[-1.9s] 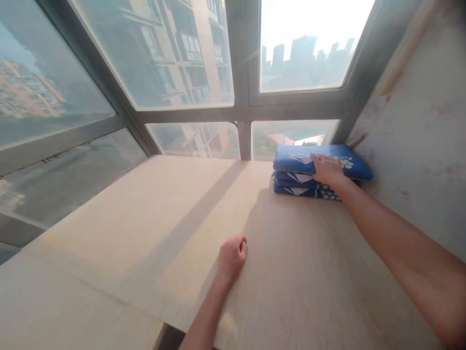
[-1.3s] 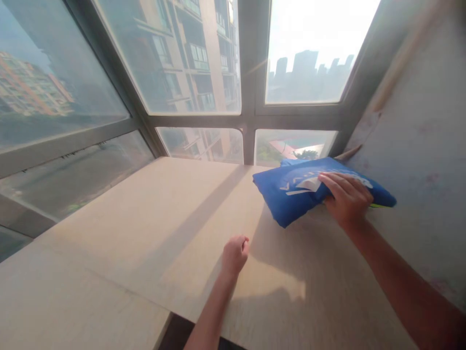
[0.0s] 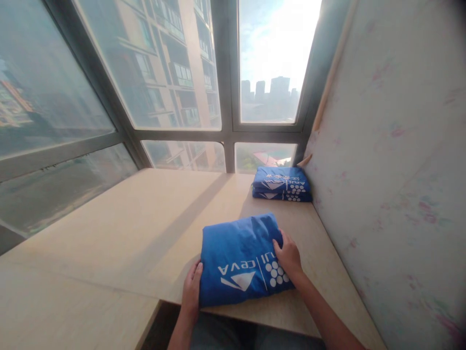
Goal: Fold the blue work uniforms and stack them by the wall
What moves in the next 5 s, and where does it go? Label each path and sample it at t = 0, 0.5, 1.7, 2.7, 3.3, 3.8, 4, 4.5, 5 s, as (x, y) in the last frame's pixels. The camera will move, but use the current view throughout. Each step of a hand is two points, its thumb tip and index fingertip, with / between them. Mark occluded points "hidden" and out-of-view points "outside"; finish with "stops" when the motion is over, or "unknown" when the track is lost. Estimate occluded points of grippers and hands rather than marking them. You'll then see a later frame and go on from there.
blue work jacket with yellow stripes: (242, 261) (249, 264) (236, 240) (225, 238) (223, 246) (213, 239) (208, 240) (199, 251) (198, 260)
right hand: (275, 239)/(277, 231) (277, 242)/(276, 241) (275, 256)/(270, 251) (197, 287)/(193, 279) (230, 245)/(229, 238) (210, 191)/(210, 199) (175, 195)/(169, 198) (218, 259)/(210, 260) (216, 262)/(217, 261)

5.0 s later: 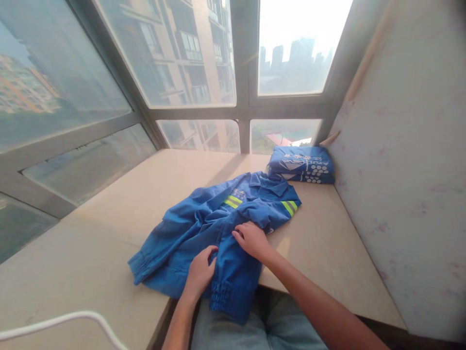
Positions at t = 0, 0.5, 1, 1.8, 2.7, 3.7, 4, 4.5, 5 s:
blue work jacket with yellow stripes: (217, 231) (220, 228) (221, 229) (201, 214) (227, 204) (227, 203) (226, 202) (226, 205) (226, 210)
left hand: (220, 256)/(221, 249) (217, 239)/(214, 234) (219, 232)/(219, 228) (223, 216)/(226, 213) (241, 225)/(244, 221) (243, 218)/(242, 212) (242, 217)/(242, 215) (242, 217)/(244, 219) (242, 226)/(247, 226)
right hand: (234, 234)/(234, 234) (259, 236)/(249, 230) (271, 210)/(271, 202) (255, 187)/(257, 184) (253, 222)/(252, 213) (254, 221)/(250, 221) (247, 216)/(244, 216) (247, 215)/(244, 214) (249, 212)/(247, 211)

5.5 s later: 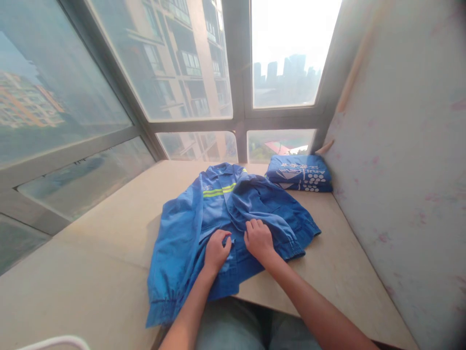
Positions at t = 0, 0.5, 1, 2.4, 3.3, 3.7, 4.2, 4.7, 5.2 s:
blue work jacket with yellow stripes: (222, 222) (226, 217) (229, 222) (231, 238) (234, 236) (236, 239) (236, 241) stops
left hand: (228, 238)/(233, 234) (232, 223)/(231, 216) (235, 225)/(238, 227) (221, 247)/(226, 247) (234, 223)/(234, 218) (232, 223)/(236, 222) (235, 226)/(237, 227) (236, 225)/(238, 227) (238, 229)/(241, 229)
right hand: (247, 232)/(247, 228) (239, 222)/(237, 224) (241, 223)/(238, 221) unknown

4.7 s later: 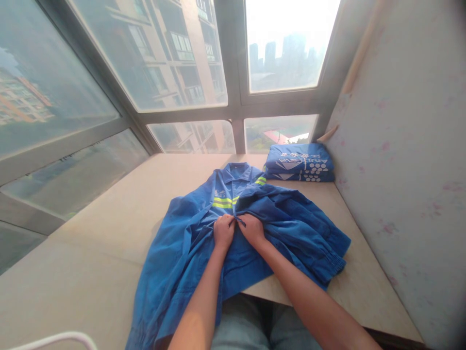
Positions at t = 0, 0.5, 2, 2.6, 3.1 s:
left hand: (234, 220)/(237, 221) (236, 223)/(240, 224) (239, 212)/(241, 209) (241, 219)/(246, 218) (200, 225)/(207, 219)
right hand: (239, 220)/(235, 220) (241, 217)/(240, 217) (244, 210)/(240, 210) (246, 207)/(242, 206) (269, 200)/(265, 198)

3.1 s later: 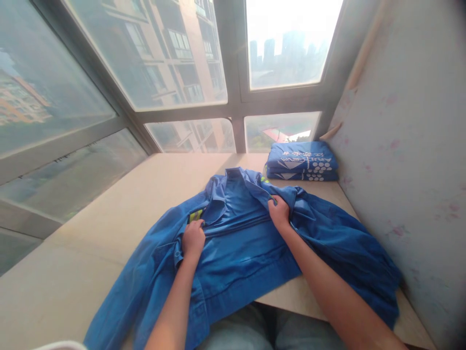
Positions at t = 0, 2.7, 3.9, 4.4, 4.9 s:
blue work jacket with yellow stripes: (239, 245) (165, 212) stops
darker blue work jacket with yellow stripes: (302, 156) (302, 156) (300, 140) (281, 202) (275, 220)
left hand: (201, 227)/(207, 221) (224, 210)/(224, 201) (248, 211)/(245, 202) (245, 214)/(246, 205) (244, 228)/(243, 216)
right hand: (271, 201)/(267, 198) (280, 228)/(272, 224) (321, 126)/(314, 119) (286, 217)/(277, 207) (286, 232)/(276, 225)

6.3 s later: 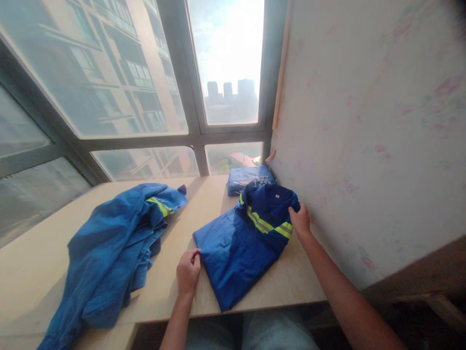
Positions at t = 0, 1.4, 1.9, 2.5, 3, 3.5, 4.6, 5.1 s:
darker blue work jacket with yellow stripes: (246, 241) (204, 267) (216, 247) (235, 246) (228, 247) (225, 235) (238, 237) (239, 238)
right hand: (260, 218)/(259, 209) (233, 244)/(229, 237) (258, 208)/(253, 207) (299, 259)/(295, 264) (254, 250)/(253, 249) (257, 195)/(252, 188) (220, 284)/(221, 276) (232, 261)/(229, 266)

